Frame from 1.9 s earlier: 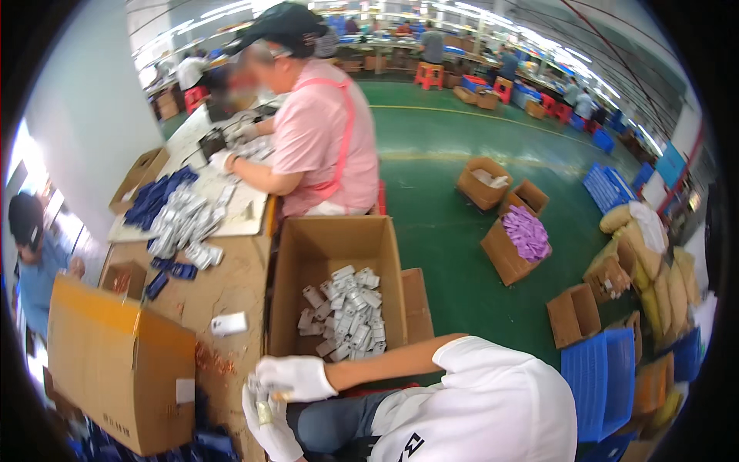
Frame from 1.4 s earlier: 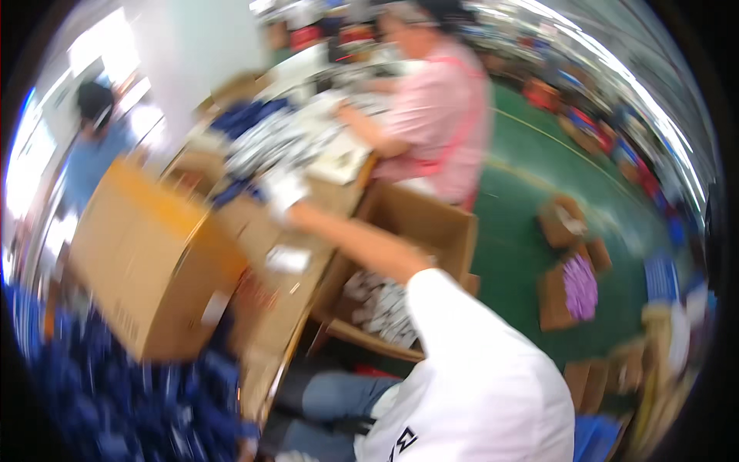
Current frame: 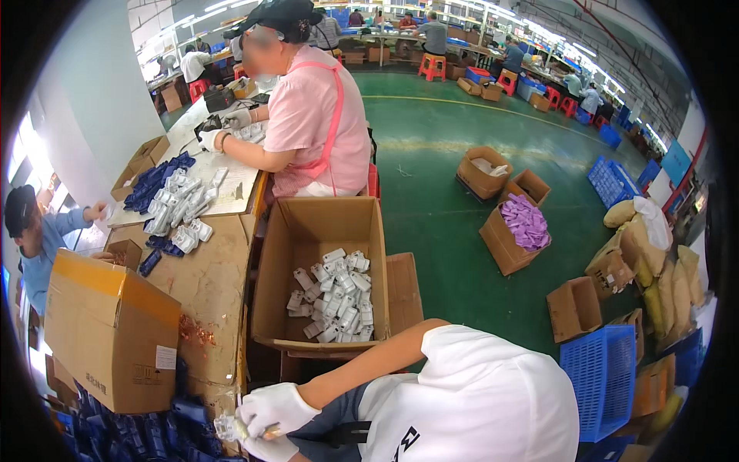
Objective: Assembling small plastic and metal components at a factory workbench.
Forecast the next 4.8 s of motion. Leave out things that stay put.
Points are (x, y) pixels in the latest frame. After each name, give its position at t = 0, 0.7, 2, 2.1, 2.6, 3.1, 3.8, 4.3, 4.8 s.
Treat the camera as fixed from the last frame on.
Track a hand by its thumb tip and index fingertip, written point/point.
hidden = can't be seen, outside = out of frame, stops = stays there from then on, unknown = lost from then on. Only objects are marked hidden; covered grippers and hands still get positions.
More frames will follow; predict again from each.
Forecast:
white plastic shell: (232, 427) (260, 452) (258, 448) (257, 449) (260, 444) (261, 442) (270, 443) outside outside
left hand: (239, 424)/(233, 412) (263, 445)/(256, 435) (265, 440)/(255, 435) (264, 441)/(254, 436) (263, 440)/(256, 434) (259, 437)/(251, 433) (267, 435)/(259, 429) outside/(276, 461) outside
right hand: (269, 437)/(259, 433) (221, 366)/(212, 365) (222, 362)/(213, 356) (214, 357)/(209, 351) (209, 353)/(209, 348) (220, 353)/(216, 349) (215, 351)/(216, 348) (222, 328)/(220, 329) (213, 323)/(208, 325)

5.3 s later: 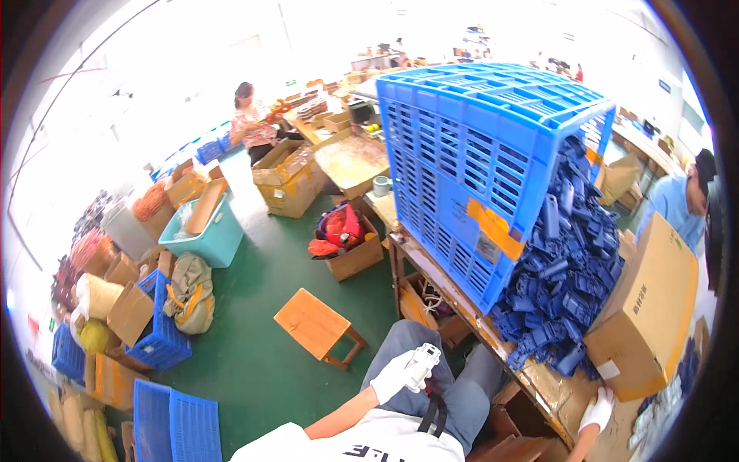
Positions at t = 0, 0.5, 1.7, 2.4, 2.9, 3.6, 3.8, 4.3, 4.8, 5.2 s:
left hand: (423, 365)/(429, 360) (427, 365)/(434, 359) (432, 358)/(436, 352) (426, 357)/(434, 351) (426, 361)/(433, 352) (424, 367)/(433, 352) (425, 358)/(433, 353) (412, 348)/(426, 357) (423, 364)/(431, 352) (419, 359)/(423, 352)
right hand: (595, 402)/(602, 392) (600, 402)/(601, 399) (600, 399)/(601, 397) (596, 406)/(595, 404) (593, 413)/(594, 408) (592, 413)/(592, 410) (590, 413)/(590, 409) (586, 409)/(589, 404) (522, 385)/(521, 380) (445, 367)/(444, 358)

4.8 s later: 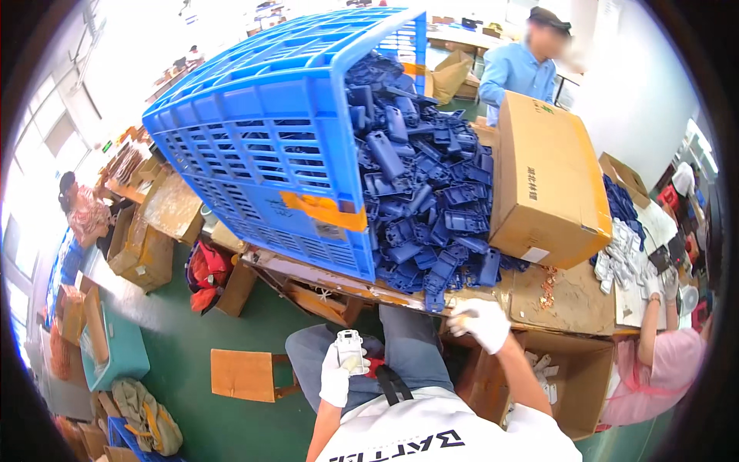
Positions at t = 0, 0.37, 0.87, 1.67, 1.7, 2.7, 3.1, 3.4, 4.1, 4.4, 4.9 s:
white plastic shell: (350, 350) (346, 350) (364, 345) (371, 341) (370, 341) (371, 340) (370, 342) (373, 344) (380, 363) (378, 368) (410, 356)
left hand: (354, 357)/(352, 342) (347, 353)/(346, 345) (366, 352)/(356, 340) (375, 346)/(363, 331) (376, 346)/(364, 331) (371, 347)/(363, 335) (370, 349)/(362, 340) (372, 351)/(365, 340) (375, 366)/(369, 355) (372, 363)/(369, 357) (412, 348)/(415, 344)
right hand: (459, 320)/(454, 316) (374, 350)/(367, 343) (379, 349)/(374, 340) (373, 341)/(374, 336) (374, 342)/(374, 335) (372, 338)/(371, 328) (370, 342)/(368, 335) (371, 342)/(370, 336) (381, 359)/(377, 352) (382, 367)/(376, 356) (415, 368)/(423, 350)

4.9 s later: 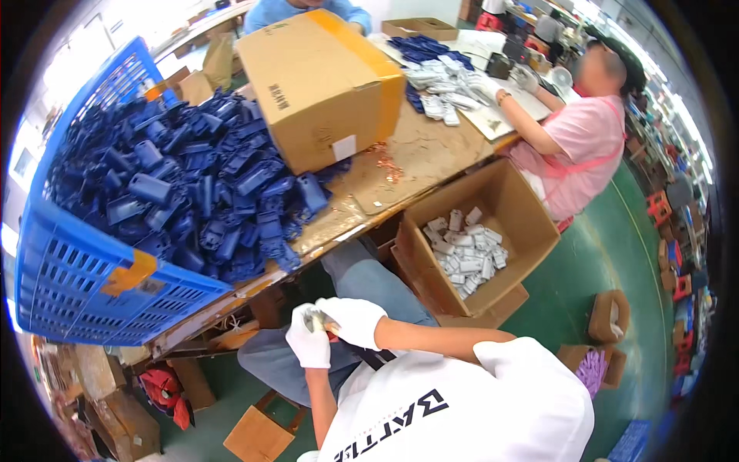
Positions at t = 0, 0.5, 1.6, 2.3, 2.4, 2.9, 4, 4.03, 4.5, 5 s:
white plastic shell: (318, 321) (449, 130) stops
bunch of white plastic shells: hidden hidden hidden (453, 130) (419, 162) (325, 202) (253, 122) stops
white plastic shell: hidden hidden hidden hidden hidden hidden (351, 205) (348, 205) (240, 201) (237, 141)
left hand: (313, 314)/(313, 308) (331, 308)/(323, 293) (330, 302)/(329, 300) (349, 265)/(337, 254) (381, 251)/(349, 231) (328, 230)/(320, 224) (269, 168)/(233, 151) (284, 182)/(251, 165) (243, 204)/(240, 196) (269, 257)/(257, 245)
right hand: (330, 328)/(322, 308) (445, 141)/(457, 130) (349, 113)/(342, 109) (448, 147)/(448, 132) (417, 199)/(412, 178) (340, 264)/(338, 217) (354, 213)/(350, 206) (349, 216)/(346, 206) (401, 160)/(397, 151) unknown

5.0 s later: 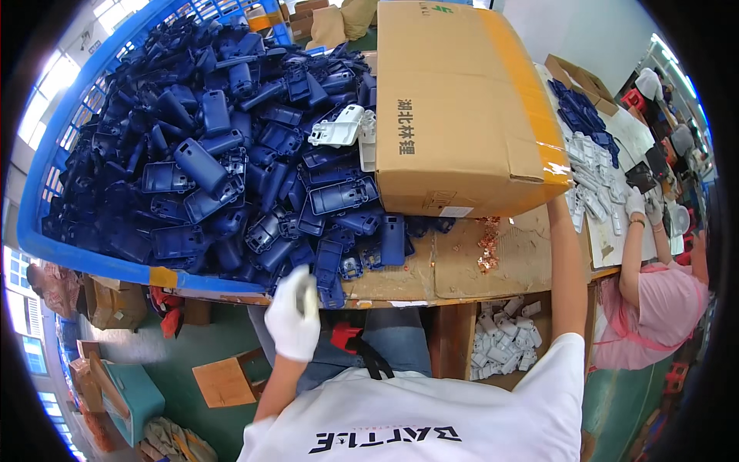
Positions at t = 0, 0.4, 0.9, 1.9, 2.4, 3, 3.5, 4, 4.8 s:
bunch of white plastic shells: hidden hidden hidden hidden hidden (588, 170) (392, 89) (314, 119) (313, 125)
left hand: (310, 287)/(303, 269) (302, 335)/(301, 322) (329, 321)/(332, 310) (335, 319)/(337, 312) (333, 322)/(338, 312) (333, 318)/(339, 310) (340, 337)/(347, 325) (290, 352)/(293, 344) (363, 360)/(373, 347)

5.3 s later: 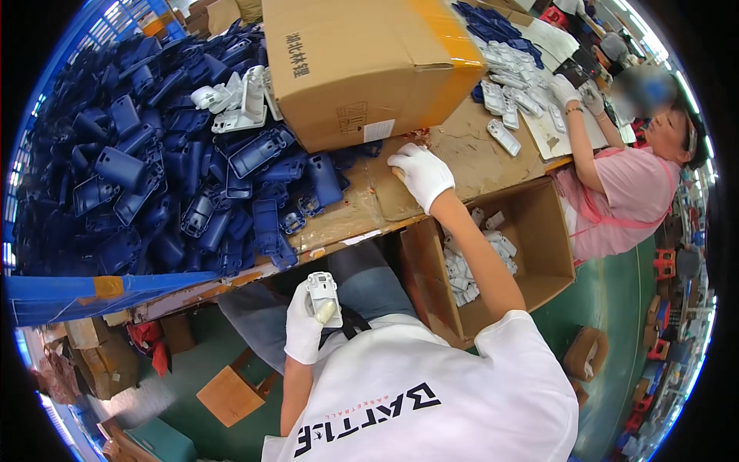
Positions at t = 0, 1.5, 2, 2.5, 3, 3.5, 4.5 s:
white plastic shell: (323, 298) (302, 259) (317, 264) (323, 281) (299, 281) (308, 281) (311, 271)
left hand: (335, 303)/(323, 280) (304, 273)/(289, 264) (319, 278)/(303, 265) (315, 285)/(306, 265) (291, 279)/(293, 270) (302, 279)/(296, 263) (322, 285)/(304, 262)
right hand: (398, 169)/(393, 161) (306, 260)/(309, 257) (312, 267)/(309, 264) (320, 277)/(316, 269) (309, 287)/(304, 271) (328, 302)/(314, 276) (322, 295)/(316, 263)

